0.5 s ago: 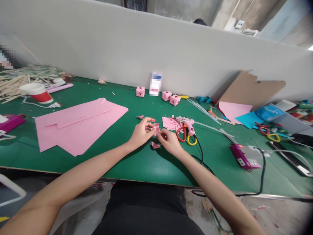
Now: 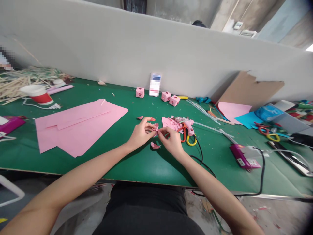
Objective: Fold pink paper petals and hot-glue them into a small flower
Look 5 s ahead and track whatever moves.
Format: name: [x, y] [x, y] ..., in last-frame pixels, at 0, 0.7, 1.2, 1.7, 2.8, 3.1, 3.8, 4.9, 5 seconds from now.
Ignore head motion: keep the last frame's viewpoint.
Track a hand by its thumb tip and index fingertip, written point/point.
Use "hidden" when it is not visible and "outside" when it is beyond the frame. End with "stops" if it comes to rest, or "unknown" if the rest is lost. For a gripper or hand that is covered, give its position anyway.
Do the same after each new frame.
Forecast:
pink hot glue gun: [188, 124] [188, 124] [188, 124] [188, 124] [188, 124] [188, 124] [188, 123] [175, 118] [175, 119]
pink paper petal: [156, 131] [155, 131] [155, 133] [155, 134] [154, 130] [154, 131] [151, 127] [149, 124] [150, 124]
left hand: [157, 132]/[154, 122] [157, 131]/[155, 121] [157, 130]/[155, 123] [157, 131]/[155, 124] [158, 129]/[151, 121] [158, 129]/[152, 121] [155, 127]/[150, 120] [152, 123]/[147, 117] [152, 124]/[147, 118]
right hand: [159, 132]/[157, 133] [157, 132]/[157, 133] [159, 133]/[158, 135] [158, 132]/[158, 135] [157, 131]/[158, 136] [157, 132]/[158, 136] [182, 126]/[193, 128] [174, 125]/[179, 121] [173, 125]/[178, 121]

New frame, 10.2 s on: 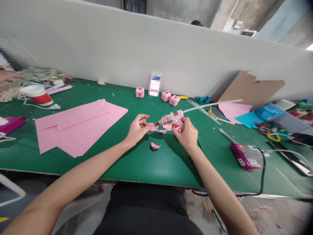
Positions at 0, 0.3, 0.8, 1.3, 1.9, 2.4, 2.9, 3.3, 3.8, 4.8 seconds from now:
pink hot glue gun: [174, 119] [175, 119] [175, 119] [174, 119] [185, 120] [186, 124] stops
right hand: [174, 126]/[179, 121] [174, 126]/[179, 121] [173, 126]/[179, 121] [173, 126]/[179, 121] [182, 124]/[187, 124] [238, 226]/[201, 220] [205, 185]/[181, 183] [160, 123]/[159, 126] [158, 125]/[157, 126] [157, 127]/[156, 128]

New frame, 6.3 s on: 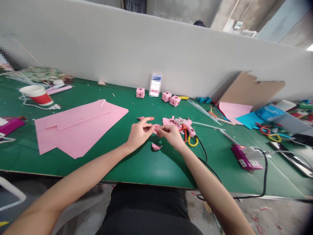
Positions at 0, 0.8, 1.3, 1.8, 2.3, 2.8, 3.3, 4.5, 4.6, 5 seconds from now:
pink paper petal: [156, 129] [156, 128] [156, 129] [156, 129] [157, 129] [158, 124] [156, 123] [165, 127] [169, 134] [170, 155]
left hand: [156, 127]/[155, 119] [155, 126]/[152, 120] [156, 126]/[153, 119] [157, 126]/[155, 121] [153, 125]/[153, 122] [154, 123]/[152, 117] [155, 124]/[151, 118] [156, 124]/[154, 120] [157, 126]/[156, 123] [143, 119]/[146, 114]
right hand: [155, 129]/[156, 132] [156, 128]/[155, 131] [155, 127]/[158, 133] [157, 127]/[158, 134] [159, 124]/[154, 129] [162, 125]/[162, 120] [162, 124]/[159, 122] [167, 124]/[165, 122] [169, 132]/[167, 131] [168, 130]/[171, 135]

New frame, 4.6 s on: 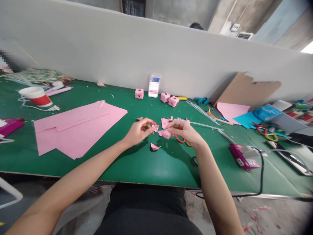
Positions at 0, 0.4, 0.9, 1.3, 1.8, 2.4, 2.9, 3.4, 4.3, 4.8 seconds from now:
pink paper petal: [166, 134] [167, 154] stops
pink paper petal: [160, 133] [160, 133] [165, 140] [164, 148] [161, 149] stops
pink paper petal: [156, 128] [156, 128] [156, 128] [156, 128] [156, 128] [155, 129] [166, 127] hidden hidden hidden
left hand: [155, 126]/[154, 123] [142, 119]/[144, 114] [157, 151]/[163, 142] [157, 139]/[159, 130] [143, 118]/[145, 113] [147, 125]/[148, 122] [140, 123]/[145, 122] [137, 117]/[141, 113] [154, 132]/[154, 123] [151, 129]/[153, 122]
right hand: [167, 132]/[166, 130] [166, 130]/[169, 135] [166, 139]/[166, 139] [165, 146]/[165, 147] [161, 134]/[162, 138] [155, 133]/[152, 126] [162, 129]/[161, 119] [175, 121]/[177, 111] [153, 136]/[150, 125] [155, 133]/[152, 129]

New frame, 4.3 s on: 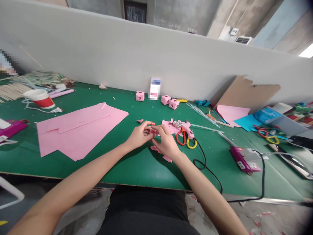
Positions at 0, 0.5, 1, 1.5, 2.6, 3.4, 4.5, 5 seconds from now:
pink paper petal: [152, 131] [151, 131] [150, 131] [153, 131] [158, 130] [156, 130] [158, 126] [155, 129]
left hand: [155, 134]/[155, 126] [152, 132]/[153, 124] [151, 132]/[153, 124] [154, 136]/[157, 124] [154, 124]/[156, 123] [154, 128]/[153, 120] [153, 122]/[154, 123] [154, 128]/[152, 122]
right hand: [154, 139]/[150, 128] [155, 135]/[152, 131] [153, 134]/[153, 132] [158, 132]/[156, 131] [162, 129]/[160, 127] [162, 127]/[158, 128] [162, 128]/[161, 128] [157, 133]/[155, 131]

